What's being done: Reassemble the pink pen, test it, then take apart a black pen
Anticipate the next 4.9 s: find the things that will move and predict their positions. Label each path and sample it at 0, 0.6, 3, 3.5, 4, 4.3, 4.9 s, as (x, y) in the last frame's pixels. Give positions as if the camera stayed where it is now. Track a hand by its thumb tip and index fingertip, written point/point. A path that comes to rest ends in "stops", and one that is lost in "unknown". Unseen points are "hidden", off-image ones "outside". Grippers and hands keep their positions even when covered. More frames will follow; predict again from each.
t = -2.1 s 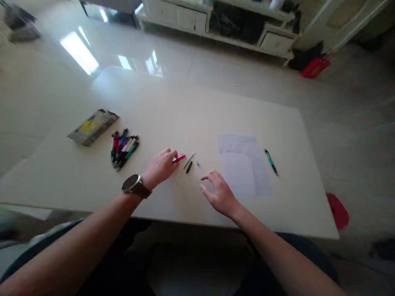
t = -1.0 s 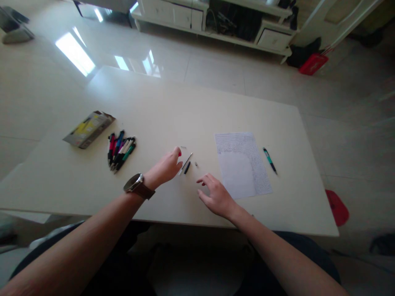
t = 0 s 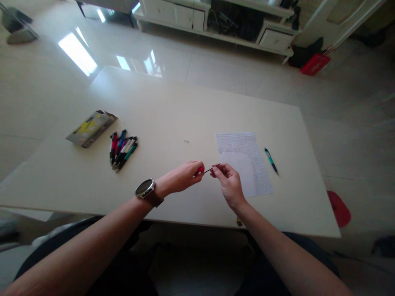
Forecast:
pink pen: (201, 169) (201, 170) hidden (192, 178) (196, 189) (192, 193) (168, 166)
thin ink refill: (210, 169) (216, 166) (188, 156) (200, 178) (206, 194) (200, 197) (170, 166)
left hand: (203, 175)/(202, 176) (206, 176)/(205, 174) (187, 159)/(189, 165) (195, 180)/(197, 186) (198, 194)/(207, 197) (193, 196)/(201, 200) (171, 170)/(175, 173)
right hand: (213, 168)/(212, 169) (223, 163)/(222, 163) (195, 134)/(198, 137) (214, 174)/(218, 169) (221, 189)/(223, 183) (213, 194)/(214, 187) (211, 180)/(209, 179)

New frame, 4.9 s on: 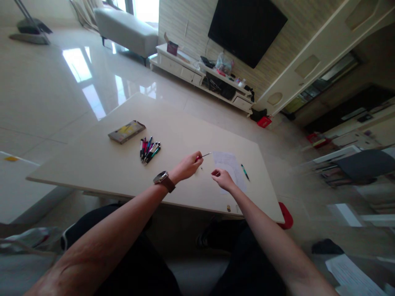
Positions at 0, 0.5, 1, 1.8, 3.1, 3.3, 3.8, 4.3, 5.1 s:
pink pen: (199, 157) (194, 155) (198, 158) (204, 162) (206, 166) (205, 167) (208, 166) (203, 155) (205, 158)
thin ink refill: (206, 155) (198, 153) (202, 156) (210, 161) hidden hidden hidden hidden hidden
black grip section of pink pen: (196, 169) (195, 170) (195, 176) (222, 158) (210, 166) (210, 167) (212, 166) (208, 154) (209, 158)
left hand: (202, 159)/(202, 162) (196, 156)/(196, 160) (200, 159)/(199, 163) (207, 163)/(204, 168) (210, 170)/(208, 165) (210, 171)/(208, 165) (211, 166)/(209, 166) (205, 158)/(204, 158) (206, 159)/(205, 160)
right hand: (213, 176)/(211, 176) (196, 173)/(195, 168) (193, 178)/(192, 177) (223, 158)/(228, 155) (212, 166)/(213, 167) (212, 166)/(214, 169) (213, 168)/(215, 167) (209, 171)/(209, 174) (207, 178)/(203, 177)

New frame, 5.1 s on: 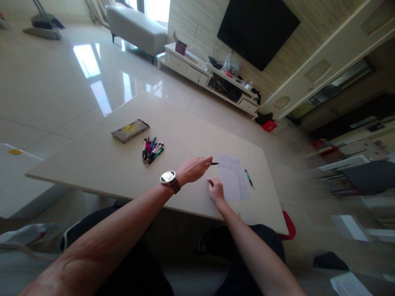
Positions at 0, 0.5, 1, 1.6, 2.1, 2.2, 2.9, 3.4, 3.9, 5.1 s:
pink pen: (210, 164) (216, 172) (217, 174) (220, 181) (220, 181) (220, 183) (221, 183) (218, 187) (220, 194) (227, 186)
black grip section of pink pen: (214, 164) (220, 173) (221, 175) (224, 182) (224, 183) (224, 185) (224, 184) (223, 190) (227, 196) (220, 185)
silver cone tip of pink pen: (209, 181) (229, 183) (230, 179) (230, 185) (229, 186) hidden hidden hidden hidden (215, 183)
scribbled sheet of paper: (233, 177) (233, 177) (233, 177) (233, 177) (233, 177) (233, 177) (233, 177) (233, 177) (233, 177) (223, 198)
left hand: (212, 165)/(210, 166) (218, 173)/(216, 173) (217, 176)/(219, 176) (220, 181)/(217, 183) (220, 183)/(218, 185) (221, 184)/(218, 186) (221, 183)/(219, 186) (220, 189)/(217, 190) (223, 199)/(221, 195) (208, 210)/(212, 210)
right hand: (210, 184)/(206, 182) (228, 181)/(230, 182) (229, 179)/(231, 179) (230, 177)/(226, 188) (226, 184)/(225, 189) (229, 182)/(227, 194) (227, 182)/(227, 192) (228, 189)/(225, 195) (225, 196)/(223, 197) (215, 183)/(215, 184)

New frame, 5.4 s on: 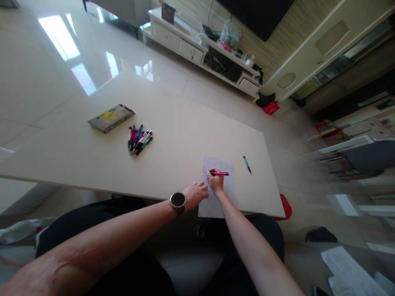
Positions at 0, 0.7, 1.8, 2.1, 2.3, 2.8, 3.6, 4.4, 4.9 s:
pink pen: (221, 173) (224, 172) (219, 168) (218, 169) (218, 169) (217, 169) (242, 167) (249, 170) (248, 168)
black grip section of pink pen: (214, 173) (214, 173) hidden hidden hidden hidden hidden (250, 175) (249, 173)
scribbled sheet of paper: (218, 187) (218, 187) (218, 187) (218, 187) (218, 187) (218, 187) (218, 187) (223, 179) (223, 181)
left hand: (202, 199)/(207, 199) (203, 199)/(208, 199) (201, 199)/(208, 199) (200, 199)/(208, 199) (201, 198)/(207, 199) (201, 199)/(207, 199) (201, 200)/(206, 199) (208, 194)/(212, 182) (141, 146)/(137, 143)
right hand: (208, 172)/(209, 173) (215, 168)/(211, 172) (215, 168)/(221, 162) (214, 168)/(219, 164) (213, 168)/(218, 164) (212, 168)/(217, 164) (238, 168)/(239, 167) (249, 165)/(252, 166) (263, 220)/(258, 212)

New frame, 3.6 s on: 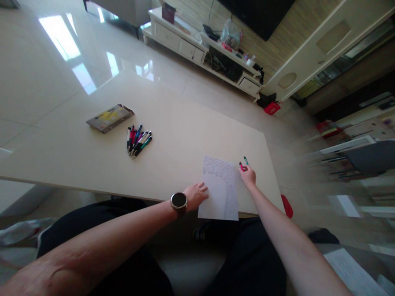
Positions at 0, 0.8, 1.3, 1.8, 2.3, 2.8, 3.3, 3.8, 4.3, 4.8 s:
scribbled sheet of paper: (219, 187) (223, 180) (230, 170) stops
black pen with pale barrel: hidden hidden (140, 140) (157, 138) (179, 135) (190, 149) (204, 161) stops
silver cone tip of black pen: hidden hidden hidden hidden (186, 122) (202, 145) (217, 162) stops
black grip section of black pen: hidden hidden hidden hidden (183, 127) (196, 147) (210, 162) stops
left hand: (201, 202)/(206, 200) (208, 196)/(212, 183) (140, 147)/(137, 143) unknown
right hand: (238, 168)/(240, 168) (249, 166)/(253, 167) (264, 222)/(259, 214) (269, 230)/(261, 223) (269, 233)/(262, 226) (227, 220)/(223, 204) (222, 167)/(216, 173) (213, 161)/(213, 163) (214, 162)/(212, 169) (213, 164)/(212, 165)

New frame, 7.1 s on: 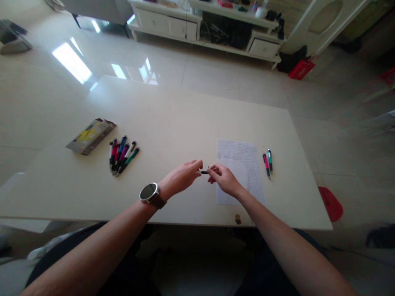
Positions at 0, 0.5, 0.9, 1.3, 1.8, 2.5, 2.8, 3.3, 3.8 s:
black grip section of black pen: (205, 173) (205, 171) (206, 171) (205, 170) (205, 172) (209, 172) (208, 172) (215, 166) (227, 164)
right hand: (206, 173)/(209, 174) (209, 172)/(211, 171) (209, 170)/(210, 172) (209, 170)/(210, 172) (207, 171)/(208, 175) (207, 173)/(209, 172) (206, 174)/(209, 173) (216, 166)/(217, 166) (226, 156)/(227, 160)

